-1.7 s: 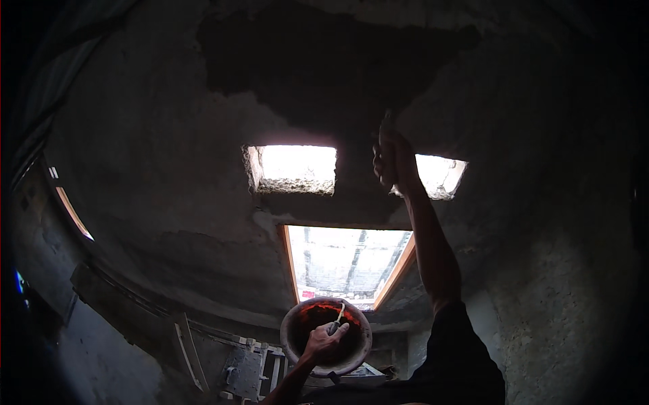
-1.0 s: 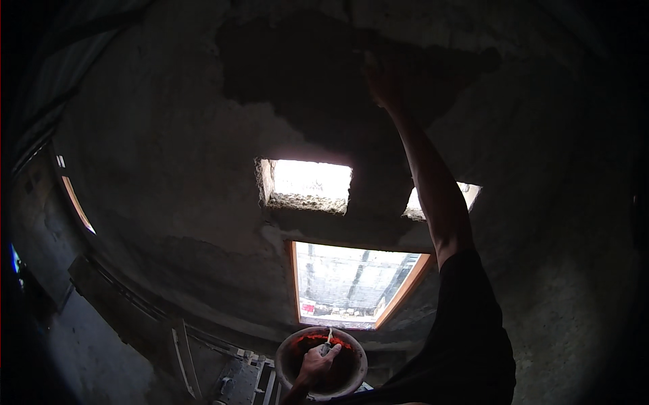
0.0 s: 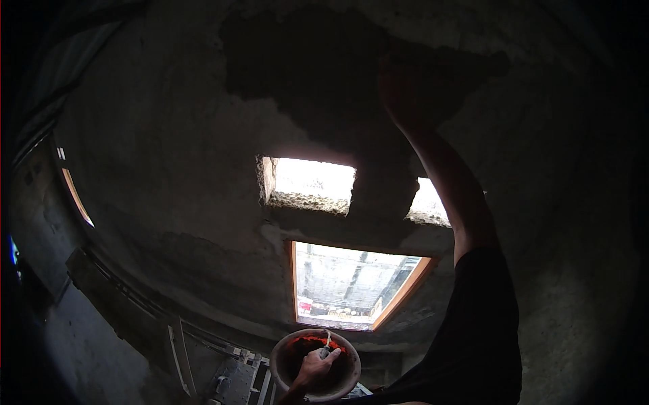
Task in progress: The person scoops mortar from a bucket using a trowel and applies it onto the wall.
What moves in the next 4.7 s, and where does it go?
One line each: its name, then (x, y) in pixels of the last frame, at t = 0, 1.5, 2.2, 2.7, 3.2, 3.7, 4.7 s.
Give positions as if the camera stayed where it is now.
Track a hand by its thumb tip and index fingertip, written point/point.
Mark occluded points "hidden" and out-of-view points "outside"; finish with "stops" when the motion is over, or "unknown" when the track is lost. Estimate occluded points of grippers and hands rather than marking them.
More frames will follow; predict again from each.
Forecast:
orange mortar bucket: (315, 364) (316, 361) (314, 372) (317, 368) (309, 375) (314, 369) (347, 373)
metal trowel: (383, 49) (395, 61) (355, 72) (385, 69) (349, 69) (366, 51) (397, 380)
left hand: (339, 350)/(332, 360) (338, 353)/(331, 360) (338, 359)/(330, 367) (339, 359)/(331, 367) (329, 362)/(321, 374) (336, 361)/(328, 371) (366, 365)/(364, 375)
right hand: (380, 74)/(385, 58) (393, 81)/(397, 70) (356, 91)/(357, 84) (389, 96)/(389, 84) (349, 83)/(352, 80) (361, 70)/(367, 59) (399, 393)/(409, 388)

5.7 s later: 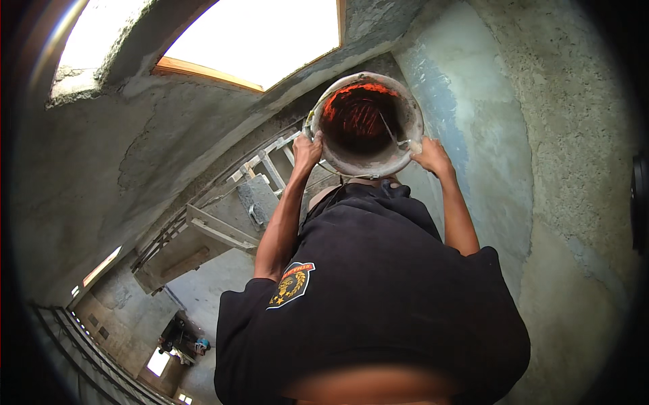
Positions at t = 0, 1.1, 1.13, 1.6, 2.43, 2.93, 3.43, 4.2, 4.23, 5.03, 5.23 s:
orange mortar bucket: (366, 125) (379, 133) (380, 133) (381, 137) (364, 123) (301, 141) (241, 161) (265, 162) (263, 168) (259, 161) (266, 161)
metal trowel: (393, 137) (374, 153) (374, 153) (361, 146) (377, 117) (230, 1) hidden hidden hidden hidden hidden
left hand: (320, 132)/(313, 136) (334, 143)/(330, 142) (333, 144)/(330, 143) (337, 147)/(328, 145) (321, 136)/(313, 137) (301, 109)/(303, 121) (244, 132)/(256, 139) (254, 141)/(261, 153) (254, 142)/(262, 154) (252, 136)/(261, 147) (262, 133)/(264, 145)
right hand: (411, 155)/(422, 145) (395, 164)/(396, 147) (394, 165)/(395, 149) (376, 165)/(381, 157) (392, 156)/(399, 140) (284, 41)/(289, 18) unknown

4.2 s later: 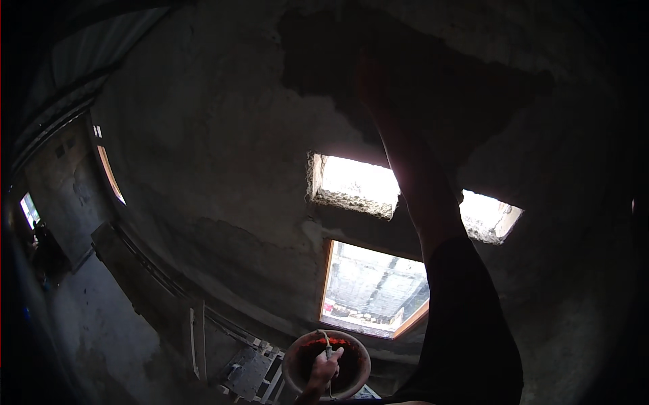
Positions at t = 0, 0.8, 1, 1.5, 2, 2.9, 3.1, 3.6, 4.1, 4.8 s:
orange mortar bucket: (327, 364) (327, 359) (331, 363) (329, 366) (325, 365) (331, 367) (329, 367) (333, 371) (363, 383) (387, 393)
metal trowel: (363, 47) (373, 38) (378, 43) (374, 68) (358, 42) (375, 36) (381, 46) (414, 168) (415, 380) (377, 404)
left hand: (341, 349)/(336, 358) (342, 345)/(338, 354) (348, 349)/(341, 355) (348, 353)/(340, 359) (344, 352)/(336, 359) (349, 356)/(343, 365) (349, 356)/(342, 365) (355, 364)/(348, 370) (386, 379)/(379, 384) (374, 380)/(365, 382)
right hand: (354, 57)/(363, 50) (372, 69)/(376, 52) (375, 65)/(380, 51) (376, 88)/(381, 72) (358, 57)/(368, 53) (374, 52)/(383, 47) (380, 61)/(388, 56) (406, 189)/(414, 180) (413, 403)/(421, 401) outside

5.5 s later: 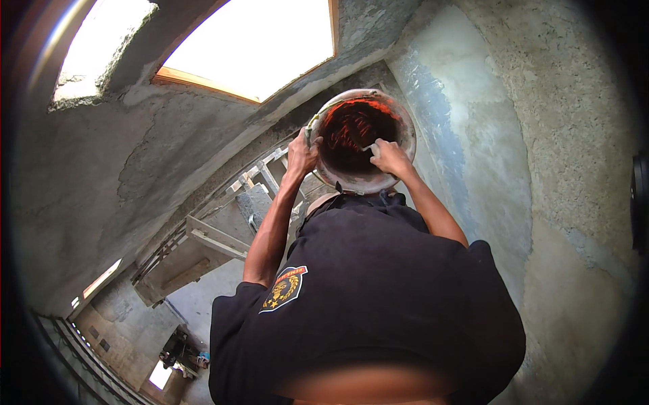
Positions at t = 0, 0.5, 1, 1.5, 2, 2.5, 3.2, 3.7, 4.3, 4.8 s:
metal trowel: (360, 150) (366, 162) (363, 168) (350, 168) (354, 167) (363, 145) (364, 168) (382, 159) (370, 157) (377, 157)
right hand: (372, 160)/(379, 147) (390, 168)/(378, 150) (381, 170)/(379, 167) (367, 169)/(367, 169) (367, 166)/(368, 170) (380, 157)/(379, 152) (383, 183)/(376, 167) (394, 174)/(402, 166) (384, 172)/(395, 164) (399, 164)/(399, 156)

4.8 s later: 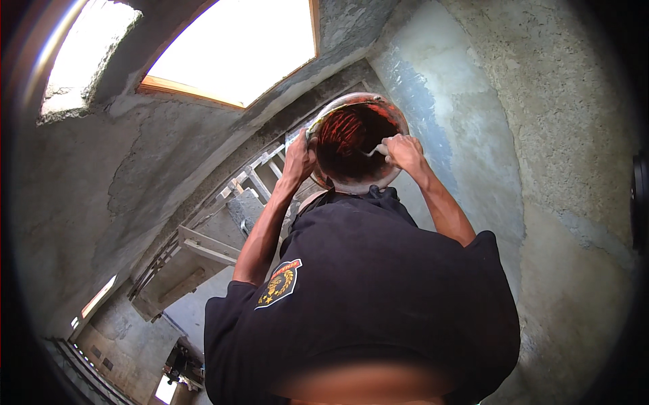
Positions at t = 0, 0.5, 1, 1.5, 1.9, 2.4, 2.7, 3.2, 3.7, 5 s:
orange mortar bucket: (358, 142) (358, 142) (359, 142) (358, 142) (361, 142) (362, 140) (362, 139) (352, 138) (342, 132) (240, 199)
metal trowel: (367, 153) (358, 157) (356, 157) (369, 160) (362, 160) (359, 161) (355, 162) (353, 160) (338, 120) hidden
left hand: (313, 140)/(310, 134) (314, 139)/(308, 135) (314, 139)/(311, 134) (314, 137)/(311, 132) (318, 136)/(314, 130) (319, 135)/(315, 131) (317, 133)/(313, 131) (307, 133)/(301, 133) (293, 139)/(285, 136) (223, 174)/(233, 187)
right hand: (388, 159)/(389, 151) (378, 151)/(383, 155) (374, 153)/(376, 156) (385, 160)/(391, 154) (382, 166)/(380, 152) (377, 170)/(377, 157) (374, 174)/(372, 156) (385, 181)/(385, 169) (365, 155)/(374, 146) unknown

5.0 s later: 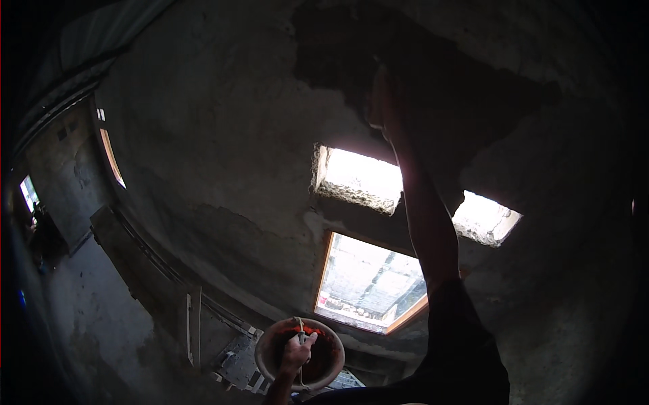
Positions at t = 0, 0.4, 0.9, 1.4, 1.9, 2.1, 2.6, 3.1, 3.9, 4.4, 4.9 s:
orange mortar bucket: (300, 354) (308, 355) (301, 350) (308, 354) (312, 355) (311, 355) (311, 352) (310, 357) stops
metal trowel: (378, 63) (357, 39) (366, 37) (361, 36) (377, 62) (370, 40) (385, 34) (361, 46) (342, 39) (407, 55) (336, 54)
left hand: (314, 334)/(308, 346) (322, 342)/(317, 353) (323, 339)/(319, 347) (327, 341)/(321, 351) (332, 344)/(326, 348) (331, 344)/(327, 350) (331, 343)/(326, 351) (330, 349)/(324, 353) (335, 351)/(329, 358) stops
right hand: (381, 73)/(378, 81) (349, 55)/(360, 50) (358, 61)/(363, 53) (360, 53)/(367, 52) (375, 86)/(382, 71) (364, 63)/(373, 49) (380, 48)/(387, 43) (358, 58)/(366, 57) (346, 54)/(350, 57) (401, 71)/(409, 70) (329, 70)/(337, 63)

